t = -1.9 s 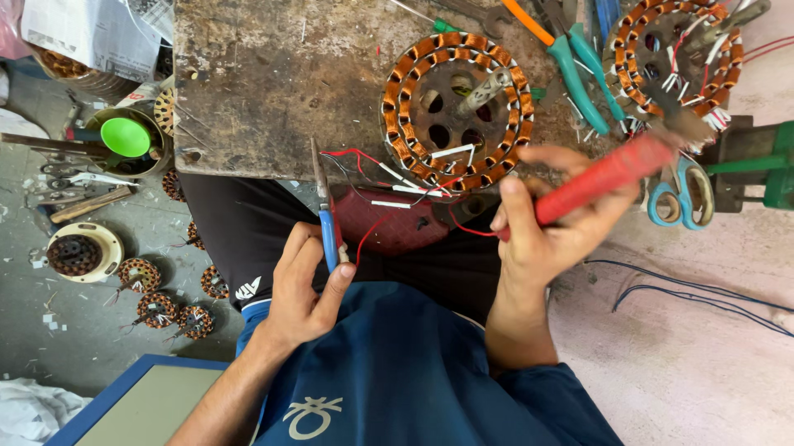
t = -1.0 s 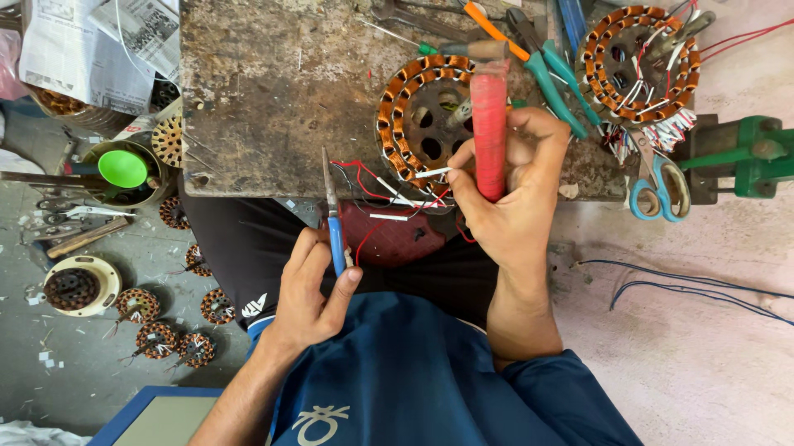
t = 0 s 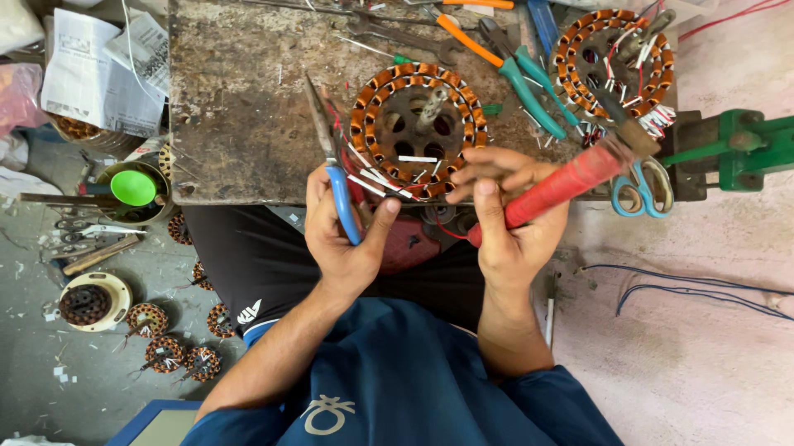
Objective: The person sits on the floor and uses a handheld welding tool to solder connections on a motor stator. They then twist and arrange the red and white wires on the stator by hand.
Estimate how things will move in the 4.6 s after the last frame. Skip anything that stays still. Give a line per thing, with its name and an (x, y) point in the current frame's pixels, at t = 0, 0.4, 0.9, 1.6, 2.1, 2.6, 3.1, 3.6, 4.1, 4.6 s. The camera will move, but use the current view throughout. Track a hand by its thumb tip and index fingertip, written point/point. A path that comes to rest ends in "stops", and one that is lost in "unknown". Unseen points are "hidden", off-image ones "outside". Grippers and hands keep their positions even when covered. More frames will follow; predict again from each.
blue and red handled pliers: (335, 166) (338, 166) (332, 177) (321, 182) (320, 184) (319, 184) (305, 190) (272, 229) (303, 232) (306, 227)
red-handled welding tool: (568, 181) (499, 155) (559, 169) (489, 206) (491, 209) (490, 210) (495, 204) (509, 203) stops
left hand: (395, 200)/(369, 210) (396, 204)/(364, 228) (385, 228)/(362, 204) (375, 232)/(338, 240) (376, 233)/(339, 241) (377, 232)/(343, 230) (351, 241)/(329, 239) (282, 280)/(300, 261) (328, 282)/(322, 274) (329, 277)/(324, 268)
right hand: (484, 179)/(509, 179) (444, 186)/(465, 154) (504, 199)/(543, 168) (478, 235)/(509, 196) (478, 236)/(511, 196) (478, 236)/(510, 197) (481, 234)/(513, 197) (490, 232)/(526, 197) (495, 230)/(528, 198) (496, 229)/(531, 197)

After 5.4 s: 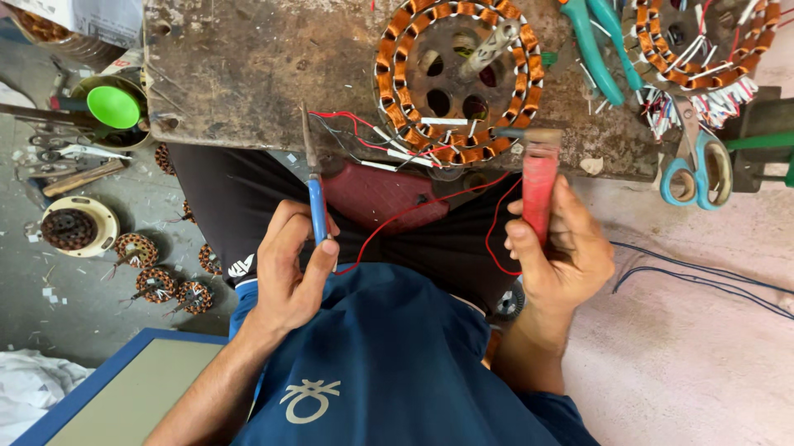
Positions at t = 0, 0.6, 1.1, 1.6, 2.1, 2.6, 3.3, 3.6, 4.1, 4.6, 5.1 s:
red-handled welding tool: (538, 190) (527, 187) (526, 189) (523, 191) (526, 191) (546, 198) (512, 200) stops
right hand: (515, 219)/(563, 181) (505, 216)/(552, 178) (505, 218)/(551, 180) (502, 217)/(547, 183) (504, 217)/(549, 182) (519, 229)/(577, 202) (489, 220)/(533, 187) stops

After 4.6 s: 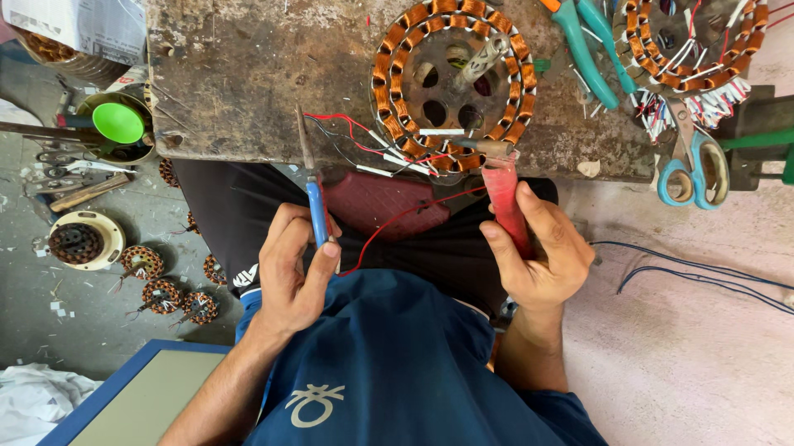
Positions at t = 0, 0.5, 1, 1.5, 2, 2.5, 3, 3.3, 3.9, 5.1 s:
red-handled welding tool: (504, 199) (507, 199) (521, 202) (506, 195) (537, 206) (507, 209) (506, 208) (508, 208) (503, 208) (533, 210)
right hand: (483, 222)/(526, 187) (486, 222)/(529, 188) (499, 223)/(545, 194) (486, 217)/(527, 182) (513, 227)/(563, 199) (485, 230)/(526, 198) (485, 230)/(528, 197) (489, 232)/(533, 199) (483, 231)/(525, 198) (505, 233)/(555, 203)

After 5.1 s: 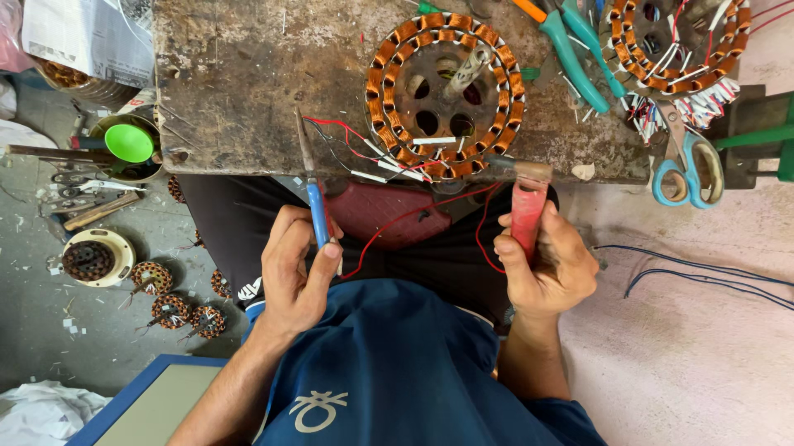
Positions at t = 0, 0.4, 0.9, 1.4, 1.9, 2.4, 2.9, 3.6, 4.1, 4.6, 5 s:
blue and red handled pliers: (313, 183) (313, 183) (313, 184) (313, 185) (314, 185) (315, 185) (313, 186) (312, 181) (311, 173) (310, 172) (263, 182)
red-handled welding tool: (526, 213) (496, 207) (496, 208) (533, 219) (490, 226) (490, 228) (488, 228) (516, 235) (488, 227) (500, 227) (524, 242)
left hand: (335, 242)/(333, 240) (335, 242)/(333, 241) (335, 242)/(335, 240) (336, 243)/(334, 240) (337, 242)/(334, 241) (336, 242)/(333, 241) (336, 243)/(332, 242) (335, 240)/(331, 238) (337, 233)/(330, 238) (335, 233)/(329, 234) (309, 241)/(309, 236)
right hand: (500, 236)/(547, 206) (480, 231)/(518, 198) (479, 233)/(516, 198) (501, 241)/(550, 214) (472, 245)/(510, 216) (474, 250)/(513, 221) (474, 252)/(512, 220) (490, 256)/(539, 231) (473, 249)/(510, 219) (483, 248)/(528, 221) (499, 267)/(520, 227)

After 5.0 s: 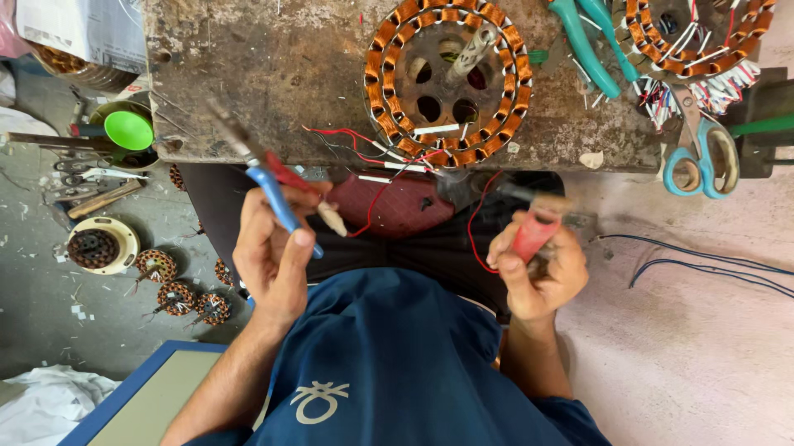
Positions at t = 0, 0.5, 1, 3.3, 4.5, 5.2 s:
blue and red handled pliers: (261, 171) (422, 248) (456, 216) hidden hidden hidden
red-handled welding tool: (533, 233) (487, 292) (461, 230) hidden hidden hidden
copper-wound stator with lead wires: (448, 81) (448, 81) (448, 81) (448, 81) (420, 114) (419, 109)
left hand: (310, 232)/(310, 226) (434, 304)/(422, 289) (460, 266)/(446, 257) outside (335, 105)/(353, 93) (369, 136)/(372, 112)
right hand: (506, 258)/(529, 217) (448, 294)/(456, 294) (458, 228)/(441, 224) unknown

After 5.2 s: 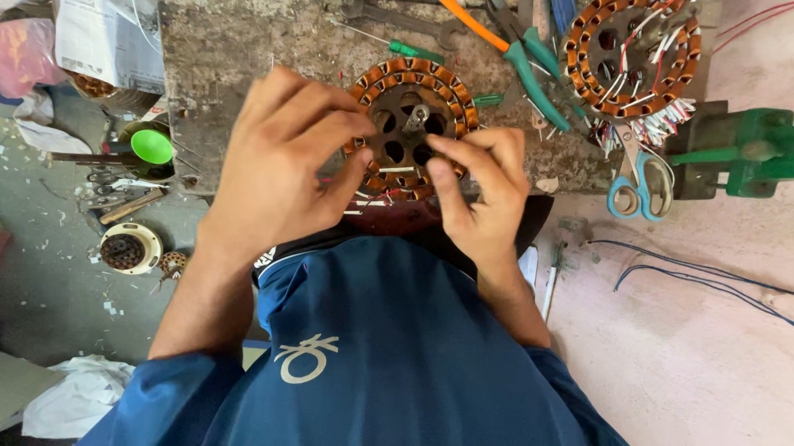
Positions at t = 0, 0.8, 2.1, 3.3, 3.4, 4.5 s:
white insulating sleeve: (396, 170) (395, 160) (402, 156) (412, 156) (413, 157) (415, 164)
left hand: (359, 156)/(360, 134) (380, 164)/(374, 153) (381, 158)/(379, 151) (389, 165)/(395, 152) (390, 164)/(395, 152) (375, 160)/(376, 151)
right hand: (431, 162)/(438, 142) (411, 172)/(416, 158) (422, 179)/(433, 167) (419, 169)/(427, 162) (419, 169)/(427, 163) (414, 183)/(411, 171)

